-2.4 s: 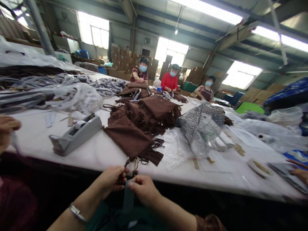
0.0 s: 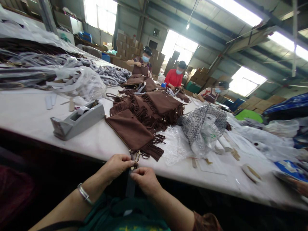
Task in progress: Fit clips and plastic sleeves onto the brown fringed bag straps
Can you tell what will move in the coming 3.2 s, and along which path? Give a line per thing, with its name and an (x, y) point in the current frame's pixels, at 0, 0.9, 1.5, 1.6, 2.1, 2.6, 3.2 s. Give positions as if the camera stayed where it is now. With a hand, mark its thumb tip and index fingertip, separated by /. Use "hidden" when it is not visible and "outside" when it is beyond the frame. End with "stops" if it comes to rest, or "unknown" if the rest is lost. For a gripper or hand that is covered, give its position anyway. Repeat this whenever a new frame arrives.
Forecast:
translucent grey plastic sleeve: (131, 183) (129, 179) (127, 176) (127, 174) (125, 168) stops
left hand: (137, 162)/(133, 167) (134, 159)/(129, 168) (129, 166)/(124, 173) (128, 165)/(124, 172) (123, 159)/(124, 165) (124, 160)/(124, 166) (122, 162)/(123, 168)
right hand: (129, 175)/(130, 178) (129, 164)/(131, 171) (131, 161)/(129, 169) (129, 162)/(129, 170) (127, 165)/(127, 168) (126, 166)/(127, 169) (124, 164)/(125, 171)

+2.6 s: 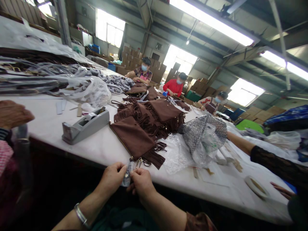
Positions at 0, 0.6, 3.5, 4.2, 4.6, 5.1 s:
translucent grey plastic sleeve: (128, 175) (128, 175) (131, 161) (127, 167) stops
left hand: (128, 166)/(127, 172) (126, 167)/(126, 174) (130, 163)/(128, 166) (137, 159)/(130, 165) stops
right hand: (129, 172)/(130, 175) (128, 169)/(128, 177) (199, 185)/(180, 200) (136, 162)/(131, 155) (137, 158)/(132, 158) (134, 158)/(133, 159)

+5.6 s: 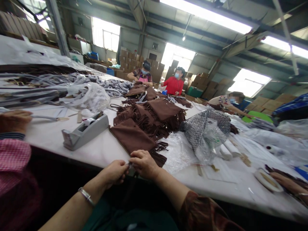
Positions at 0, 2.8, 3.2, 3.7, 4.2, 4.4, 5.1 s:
small clear plastic film: hidden hidden (217, 150) (200, 159) (177, 170) (137, 173) (130, 169)

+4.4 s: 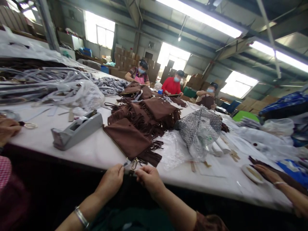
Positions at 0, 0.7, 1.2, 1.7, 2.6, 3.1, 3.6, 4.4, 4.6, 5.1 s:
translucent grey plastic sleeve: (125, 166) (123, 166) (122, 165) (122, 166) (123, 164) (122, 164) (123, 166) (122, 166) (121, 165) (118, 166)
small clear plastic film: (132, 172) (125, 168) (124, 165) (124, 165) (124, 163) (124, 163) (124, 165) (124, 167) (123, 166) (119, 165)
left hand: (123, 167)/(123, 175) (117, 170)/(120, 174) (118, 171)/(121, 174) (118, 170)/(120, 175) (117, 170)/(121, 163) (118, 168)/(121, 168) (120, 166)/(119, 172) (118, 171)/(120, 176) (113, 174)/(118, 175) (113, 174)/(118, 174)
right hand: (136, 171)/(137, 177) (126, 169)/(124, 173) (122, 165)/(121, 154) (124, 168)/(126, 156) (124, 169)/(128, 154) (125, 169)/(128, 155) (126, 170)/(128, 154) (130, 161)/(127, 147) (122, 165)/(114, 149) (119, 163)/(111, 151)

